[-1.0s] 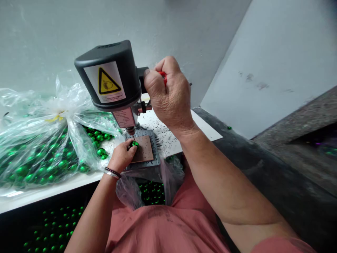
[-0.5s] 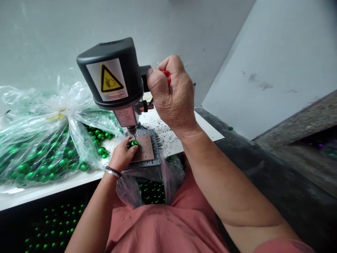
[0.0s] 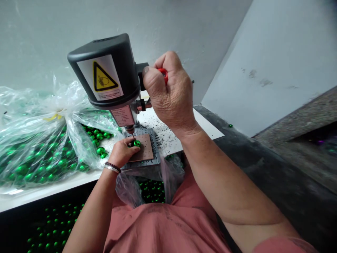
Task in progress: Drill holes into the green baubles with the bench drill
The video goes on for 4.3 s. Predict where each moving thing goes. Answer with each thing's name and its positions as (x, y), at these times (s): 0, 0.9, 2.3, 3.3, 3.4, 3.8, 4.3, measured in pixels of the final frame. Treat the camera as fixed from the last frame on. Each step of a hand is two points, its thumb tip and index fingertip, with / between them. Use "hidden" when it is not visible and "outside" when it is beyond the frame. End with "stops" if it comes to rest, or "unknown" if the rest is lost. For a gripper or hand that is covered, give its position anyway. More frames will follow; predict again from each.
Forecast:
drill feed lever with red knob: (163, 75) (163, 126) (159, 75) (162, 80) (163, 81) (163, 82) (165, 111)
shiny green bauble: hidden hidden (122, 163) (133, 146) (133, 146) (136, 145) (137, 144)
left hand: (139, 147)/(136, 139) (140, 147)/(139, 142) (119, 147)/(127, 154) (135, 151)/(133, 141) (135, 149)/(134, 139) (138, 148)/(136, 138) (140, 148)/(140, 141)
right hand: (146, 68)/(156, 81) (153, 124)/(155, 124) (143, 65)/(150, 80) (145, 71)/(152, 83) (146, 73)/(153, 83) (146, 76)/(153, 84) (152, 107)/(158, 111)

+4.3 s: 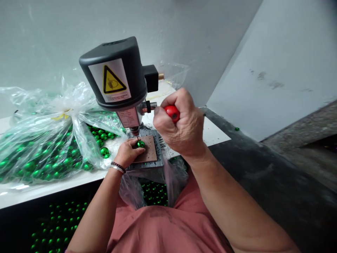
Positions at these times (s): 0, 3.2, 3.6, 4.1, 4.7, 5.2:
drill feed lever with red knob: (172, 113) (170, 96) (170, 97) (171, 93) stops
shiny green bauble: hidden hidden (115, 148) (135, 150) (137, 146) (140, 145)
right hand: (159, 109)/(164, 113) (155, 90)/(159, 97) (155, 92)/(159, 96) (155, 89)/(159, 94) stops

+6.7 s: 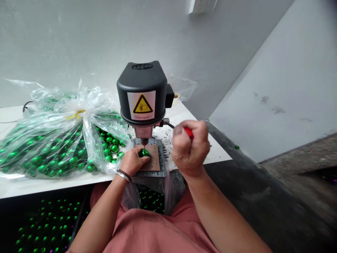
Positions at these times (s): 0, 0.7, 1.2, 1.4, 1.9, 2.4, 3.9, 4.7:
drill feed lever with red knob: (188, 134) (190, 123) (191, 125) (192, 118) (189, 89) (191, 90) (180, 156) (190, 106)
shiny green bauble: hidden (137, 159) (143, 156) (142, 154) (143, 152) (144, 151) (146, 154) hidden
left hand: (147, 157)/(146, 153) (143, 160)/(142, 153) (144, 159)/(143, 151) (144, 157)/(142, 149) (145, 155)/(144, 148) (147, 155)/(145, 147) (148, 157)/(146, 149) (122, 149)/(122, 143)
right hand: (176, 131)/(177, 131) (178, 117)/(179, 120) (178, 119)/(179, 122) (181, 110)/(180, 117) (174, 77)/(185, 95) (177, 79)/(184, 96) (171, 151)/(172, 149) (181, 97)/(179, 108)

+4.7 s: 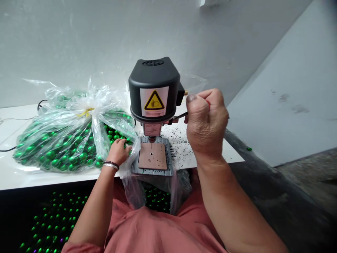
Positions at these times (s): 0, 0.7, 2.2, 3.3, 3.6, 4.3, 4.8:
drill feed lever with red knob: (203, 103) (204, 94) (202, 82) (196, 141) (195, 146) (198, 139) (204, 103)
left hand: (129, 147)/(128, 141) (132, 144)/(133, 138) (148, 152)/(147, 145) unknown
right hand: (194, 93)/(191, 106) (194, 83)/(193, 100) (189, 68)/(195, 89) (184, 134)/(190, 135) (184, 141)/(185, 141) (188, 134)/(186, 134) (196, 95)/(193, 110)

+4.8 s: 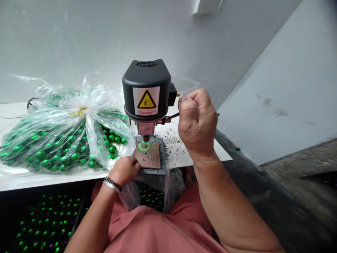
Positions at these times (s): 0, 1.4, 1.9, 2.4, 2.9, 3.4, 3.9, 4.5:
drill feed lever with red knob: (194, 103) (181, 86) stops
shiny green bauble: (144, 145) (144, 145) (144, 145) (144, 145) (144, 145) (144, 145) (144, 145) (129, 181)
right hand: (186, 95)/(184, 109) (173, 91)/(173, 95) (178, 95)/(175, 94) (185, 108)/(185, 98) (163, 180)/(168, 168) (163, 176)/(166, 165) (163, 169)/(167, 157) (133, 181)/(135, 168)

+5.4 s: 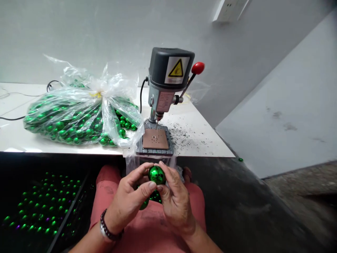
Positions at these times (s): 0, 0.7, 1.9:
shiny green bauble: (156, 176) (151, 170) (172, 169)
shiny green bauble: (144, 203) (139, 198) (133, 186)
left hand: (155, 183)/(154, 165) (146, 172)/(152, 165) (138, 169)/(140, 166)
right hand: (158, 184)/(160, 165) (151, 182)/(154, 166) (170, 184)/(175, 168)

